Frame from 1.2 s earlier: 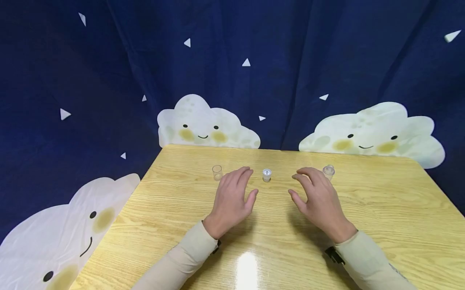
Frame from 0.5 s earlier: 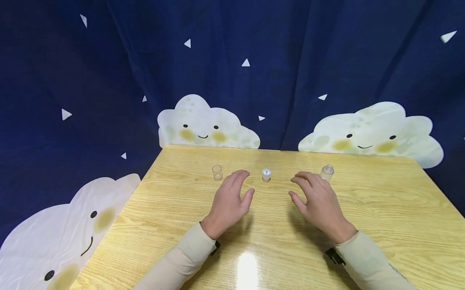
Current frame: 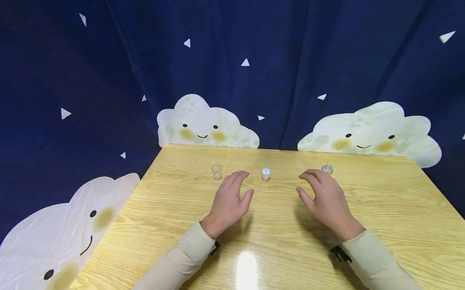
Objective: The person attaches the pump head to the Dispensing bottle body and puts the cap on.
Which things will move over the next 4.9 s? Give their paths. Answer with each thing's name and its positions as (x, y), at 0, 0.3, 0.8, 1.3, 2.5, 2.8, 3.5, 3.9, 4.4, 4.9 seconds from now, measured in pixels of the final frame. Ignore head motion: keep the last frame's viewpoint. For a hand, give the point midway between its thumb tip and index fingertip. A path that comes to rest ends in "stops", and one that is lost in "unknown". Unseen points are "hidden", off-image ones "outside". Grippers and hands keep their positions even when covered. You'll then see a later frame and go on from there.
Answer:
clear dispensing bottle body: (327, 170) (327, 170) (327, 170) (327, 170) (325, 174) (324, 175) (323, 174) (322, 175) (318, 173) (313, 171)
right hand: (302, 183) (315, 176) (332, 166) (334, 163) (324, 167) (323, 171) (321, 173) (319, 173) (316, 171) (308, 170)

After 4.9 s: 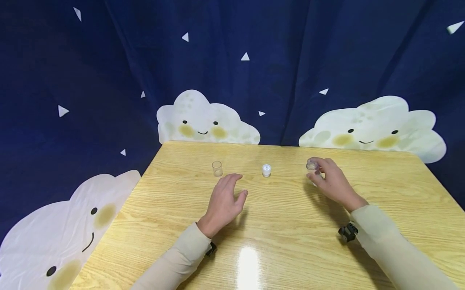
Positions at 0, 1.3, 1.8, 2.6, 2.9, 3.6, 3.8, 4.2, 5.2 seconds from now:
clear dispensing bottle body: (314, 169) (288, 182) (288, 181) (286, 180) (287, 180) (287, 182) (289, 182) stops
left hand: (246, 183) (247, 183) (252, 171) (256, 165) (259, 165) (268, 165) (269, 165) (270, 169) (264, 168)
right hand: (309, 167) (284, 179) (285, 179) (283, 179) (283, 179) (284, 181) (286, 181) stops

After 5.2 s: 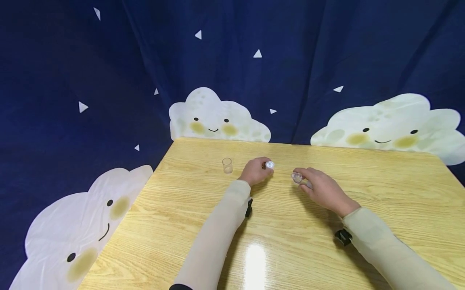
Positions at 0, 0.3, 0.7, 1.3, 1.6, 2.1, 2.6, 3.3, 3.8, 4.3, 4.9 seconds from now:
clear dispensing bottle body: (302, 180) (299, 179) (297, 178) (296, 178) (296, 177) (295, 176) (295, 176) (293, 176) (292, 177) (289, 178) (289, 179)
white pump head: (270, 165) (266, 165) (261, 164) (256, 164) (258, 162) (258, 162) (261, 165) (263, 167) (271, 172) (271, 173) (273, 175)
left hand: (275, 166) (271, 165) (266, 165) (260, 164) (262, 162) (262, 162) (265, 166) (268, 167) (276, 173) (276, 173) (279, 176)
right hand: (299, 178) (297, 178) (296, 177) (295, 177) (295, 176) (293, 174) (294, 175) (293, 175) (291, 176) (288, 178) (286, 178)

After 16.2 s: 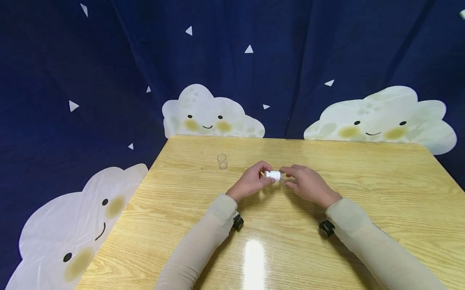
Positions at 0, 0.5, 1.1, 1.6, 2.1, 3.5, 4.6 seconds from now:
clear dispensing bottle body: (288, 177) (288, 177) (289, 178) (289, 178) (289, 178) (288, 176) (294, 170)
white pump head: (273, 175) (275, 175) (276, 176) (275, 175) (275, 176) (274, 173) (283, 162)
left hand: (275, 176) (274, 173) (274, 176) (277, 176) (277, 171) (275, 174) (260, 165)

